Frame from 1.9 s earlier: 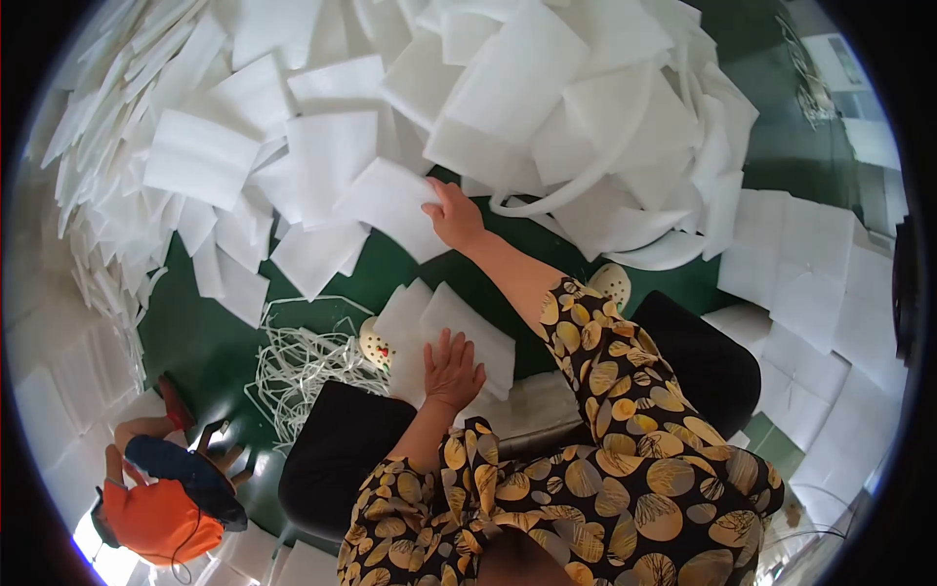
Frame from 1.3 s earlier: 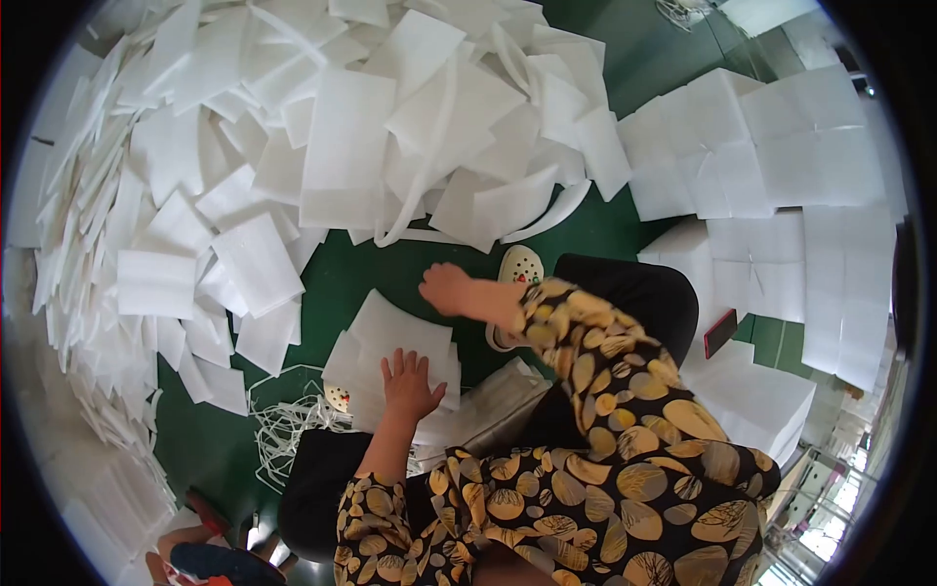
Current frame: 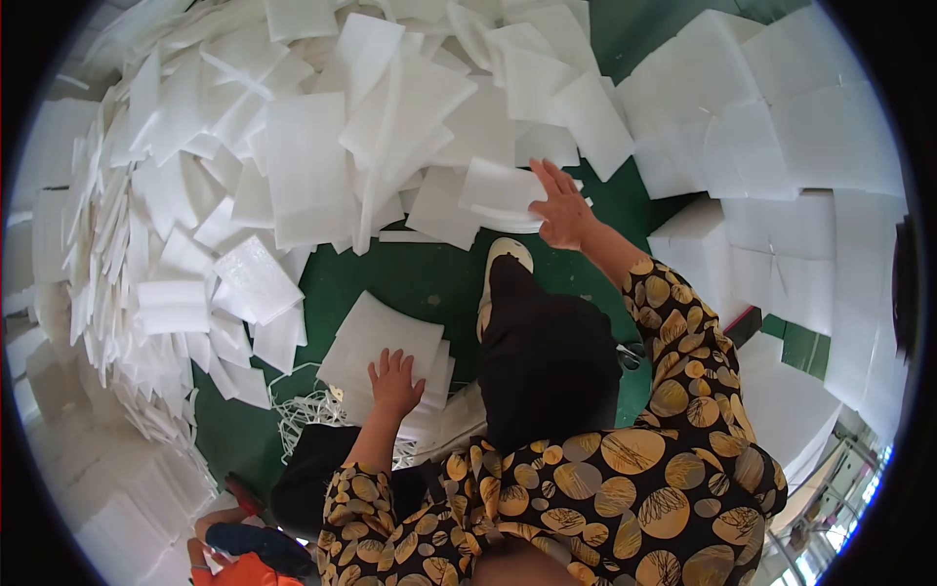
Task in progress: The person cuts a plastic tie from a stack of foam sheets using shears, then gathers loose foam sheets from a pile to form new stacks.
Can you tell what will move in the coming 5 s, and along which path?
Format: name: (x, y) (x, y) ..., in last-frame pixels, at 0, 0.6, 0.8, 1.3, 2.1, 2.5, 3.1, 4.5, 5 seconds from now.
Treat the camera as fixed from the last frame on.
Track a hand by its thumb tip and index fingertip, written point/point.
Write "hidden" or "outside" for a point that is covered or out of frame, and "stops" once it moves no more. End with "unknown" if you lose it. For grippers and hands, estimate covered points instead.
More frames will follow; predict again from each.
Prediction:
stack of white foam sheets: (384, 363) (378, 369) (365, 373) (376, 359) (379, 359) (379, 356) (374, 356) (380, 364) (380, 364)
white foam sheet: (392, 331) (373, 341) hidden hidden hidden hidden hidden hidden hidden
white foam sheet: (502, 190) (379, 287) (363, 333) (379, 324) (379, 324) (382, 320) (377, 318) hidden hidden
long white foam strip: (378, 158) (378, 158) (378, 158) (381, 135) outside (541, 49) stops
white foam sheet: (444, 208) (444, 208) (444, 208) (444, 208) (444, 208) (444, 208) (362, 264) (390, 308) hidden
white foam sheet: (307, 164) (307, 164) (307, 164) (307, 164) (307, 164) (307, 164) (307, 164) (288, 250) (248, 252)
small bunch of white foam sheets: hidden hidden hidden hidden hidden hidden hidden (314, 240) (276, 243)
left hand: (420, 383)/(410, 358) (412, 385)/(401, 361) (400, 383)/(383, 359) (401, 375)/(384, 346) (403, 376)/(385, 344) (400, 368)/(386, 344) (390, 358)/(380, 341) (283, 294)/(292, 278) (249, 358)/(255, 327)
right hand: (550, 221)/(539, 207) (415, 302)/(380, 269) (391, 353)/(377, 331) (381, 235)/(376, 226) (587, 117)/(612, 128) (495, 215)/(463, 191) (389, 259)/(383, 241) (401, 246)/(410, 253) (307, 266)/(317, 234)

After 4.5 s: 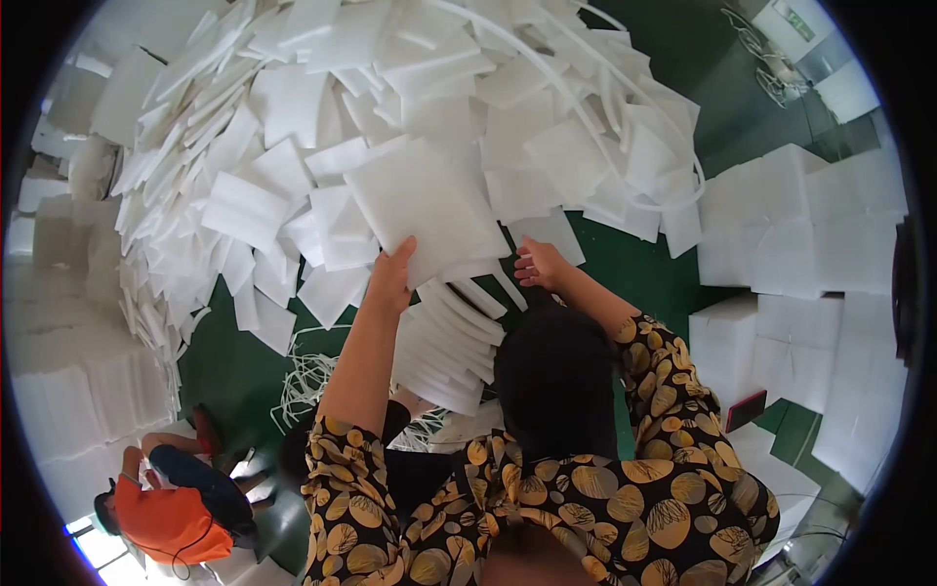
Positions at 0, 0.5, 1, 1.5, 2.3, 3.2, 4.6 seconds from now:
stack of white foam sheets: (447, 344) (447, 344) (447, 344) (447, 344) (444, 346) (440, 330) (454, 312)
white foam sheet: (422, 205) (411, 180) (392, 198) (406, 237) stops
small bunch of white foam sheets: (461, 205) (486, 184) (526, 200) (539, 214) (469, 257) (455, 293) hidden
short white foam strip: (509, 289) hidden hidden hidden hidden (488, 277) (622, 240)
left hand: (415, 238)/(417, 230) (399, 270)/(400, 249) (414, 278)/(405, 252) (506, 282)/(506, 263) (455, 326)/(462, 314) (471, 336)/(468, 303) (471, 343)/(469, 309)
right hand: (513, 246)/(511, 256) (502, 215)/(503, 197) (535, 230)/(534, 219) (553, 246)/(563, 221) (498, 291)/(501, 259) (517, 291)/(523, 286) (628, 265)/(637, 245)

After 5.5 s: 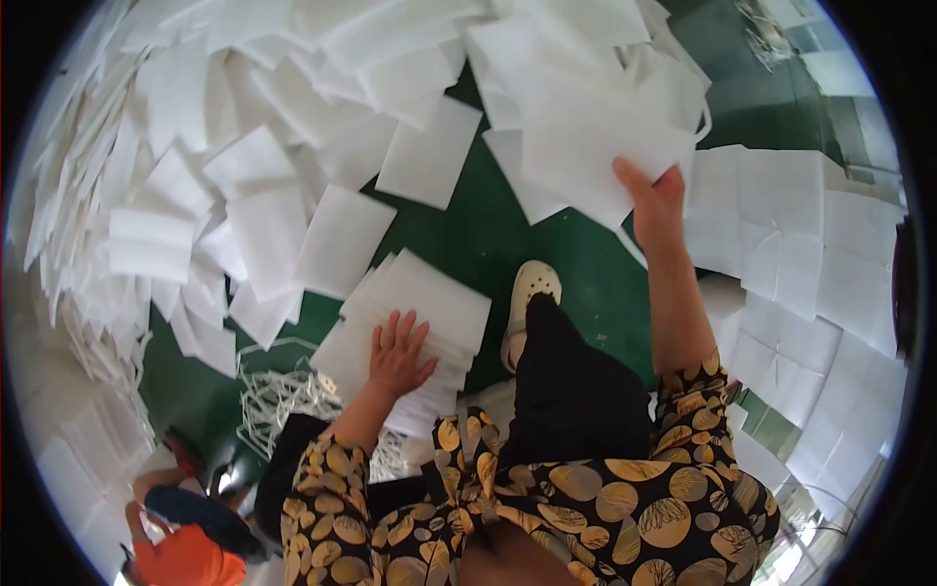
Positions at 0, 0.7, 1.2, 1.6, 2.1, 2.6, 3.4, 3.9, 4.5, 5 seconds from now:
stack of white foam sheets: (407, 340) (392, 340) (413, 338) (422, 342) (420, 339) (418, 325) (431, 328) (431, 320) (429, 321) (444, 311)
white foam sheet: (603, 144) (453, 305) (425, 278) hidden hidden hidden hidden hidden hidden hidden
white foam sheet: hidden (493, 169) (504, 213) (456, 269) (426, 271) (420, 262) hidden hidden hidden hidden
white foam sheet: hidden (420, 180) (420, 180) (420, 180) (420, 180) (439, 178) (464, 204) (481, 237) (481, 245) hidden
white foam sheet: hidden hidden (525, 191) (525, 191) (525, 191) (525, 191) (525, 191) (506, 188) (566, 168) (460, 277)
left hand: (431, 361)/(424, 325) (448, 330)/(438, 299) (445, 304)/(425, 293) (403, 293)/(392, 268) (383, 269)/(383, 261) (397, 205)/(382, 177) (448, 248)/(435, 235) (417, 284)/(427, 256) (455, 300)/(451, 278) (464, 297)/(461, 270)
right hand: (610, 163)/(616, 134) (469, 292)/(457, 234) (548, 233)/(532, 210) (485, 249)/(464, 222) (471, 308)/(452, 262) (455, 315)/(445, 270) (474, 239)/(504, 213) (528, 198)/(538, 185) (541, 180)/(580, 155) (492, 252)/(486, 244)

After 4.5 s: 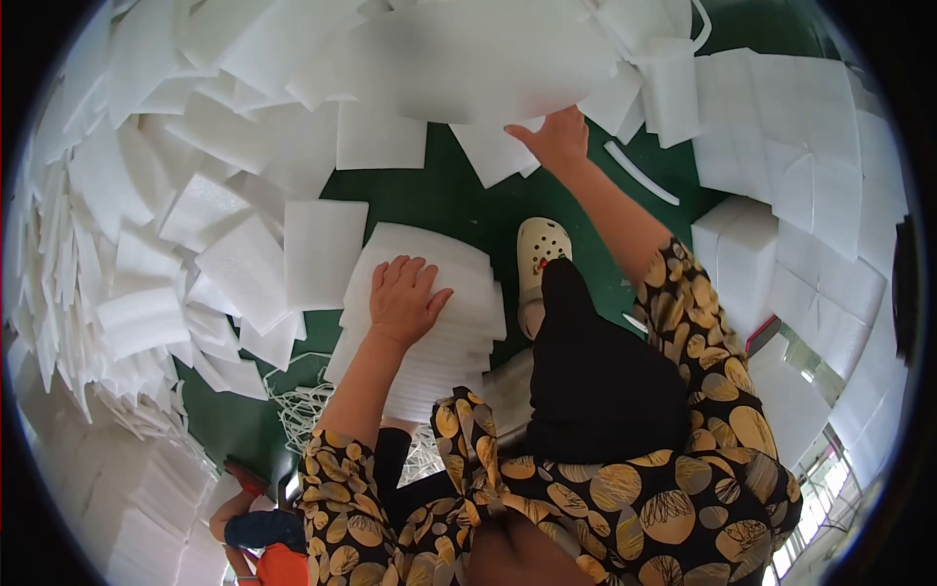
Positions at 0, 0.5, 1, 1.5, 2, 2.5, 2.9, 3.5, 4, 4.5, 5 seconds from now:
stack of white foam sheets: (422, 319) (430, 312) (428, 313) (417, 308) (423, 307) (436, 309) (422, 309) (409, 312) (406, 317) (407, 306) (414, 302)
white foam sheet: (542, 105) (451, 253) (447, 257) (436, 250) (437, 247) hidden hidden hidden hidden hidden hidden
white foam sheet: (490, 154) (490, 154) (507, 106) (384, 148) (448, 162) (458, 248) hidden hidden hidden hidden hidden
white foam sheet: hidden (610, 94) (610, 94) (610, 94) (610, 94) (588, 68) (444, 227) (427, 234) (402, 254) hidden hidden
white foam sheet: hidden hidden hidden (464, 60) (464, 60) (464, 60) (464, 60) (440, 53) (442, 188) (451, 234) (441, 231)
white foam sheet: hidden hidden hidden hidden hidden hidden hidden hidden (442, 63) (442, 63) (448, 44)
left hand: (443, 291)/(434, 269) (448, 293)/(435, 267) (452, 291)/(444, 261) (454, 290)/(444, 259) (453, 291)/(446, 262) (454, 286)/(450, 259) (450, 282)/(447, 262) (451, 273)/(444, 246) (449, 277)/(444, 249) (452, 276)/(438, 248) (467, 272)/(453, 243)
right hand: (513, 128)/(553, 89) (478, 221)/(471, 212) (522, 154)/(518, 114) (431, 173)/(416, 137) (462, 140)/(461, 135) (573, 108)/(590, 72) (492, 241)/(474, 211) (488, 94)/(478, 65) (516, 211)/(495, 186) (500, 223)/(478, 207) (472, 76)/(475, 84)

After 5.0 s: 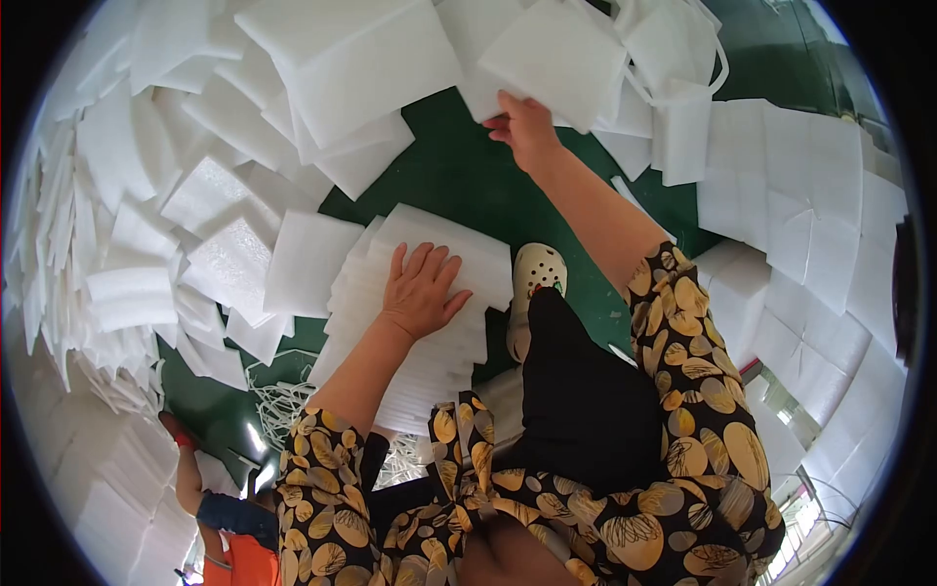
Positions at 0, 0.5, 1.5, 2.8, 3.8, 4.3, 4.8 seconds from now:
stack of white foam sheets: (410, 315) (411, 318) (405, 315) (407, 325) (426, 368) (427, 339) (431, 343)
white foam sheet: (480, 66) (449, 249) (422, 249) hidden hidden hidden hidden
white foam sheet: (556, 62) (556, 62) (618, 166) (440, 224) hidden hidden hidden
left hand: (465, 292)/(455, 262) (466, 295)/(468, 260) (464, 293)/(466, 254) (366, 420)/(378, 421) (360, 456)/(357, 434) (388, 419)/(340, 419) (463, 396)/(414, 362)
right hand: (495, 98)/(496, 105) (508, 266)/(490, 248) (595, 204)/(628, 182) (437, 186)/(449, 186) (465, 230)/(440, 233) (483, 226)/(468, 206) (474, 212)/(461, 216)

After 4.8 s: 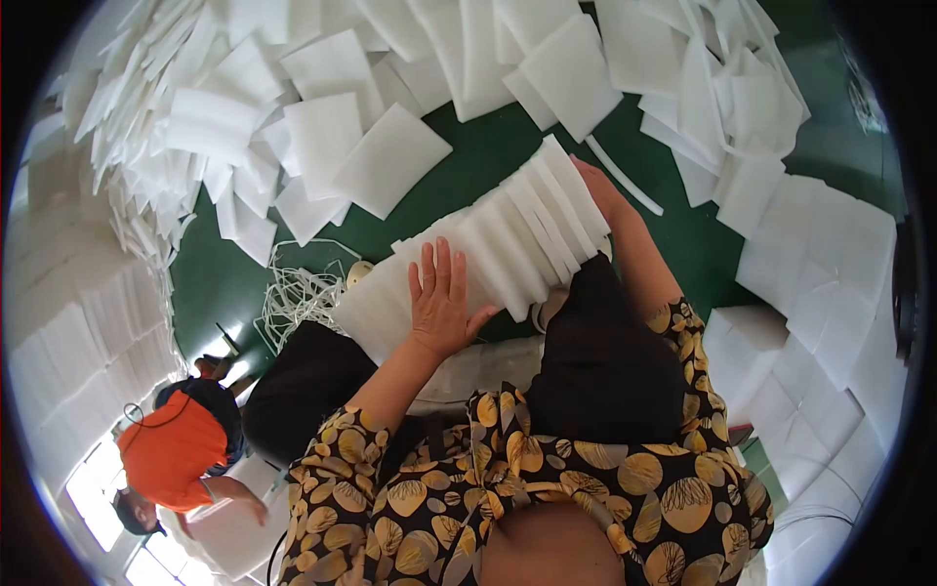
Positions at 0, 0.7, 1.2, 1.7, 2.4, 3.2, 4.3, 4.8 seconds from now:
stack of white foam sheets: (483, 256) (481, 254) (474, 251) (464, 259) (474, 257) (466, 233) (451, 240) (451, 241)
left hand: (495, 313)/(466, 259) (517, 295)/(497, 237) (563, 281)/(553, 217) (469, 314)/(432, 269) (373, 294)/(328, 282) (384, 283)/(389, 281) (388, 269)/(345, 266) (497, 248)/(471, 202)
right hand: (562, 165)/(547, 168) (566, 163)/(556, 160) (571, 164)/(561, 156) (570, 162)/(562, 157) (574, 158)/(570, 153) (533, 186)/(541, 159) (530, 227)/(543, 178) (530, 224)/(545, 176)

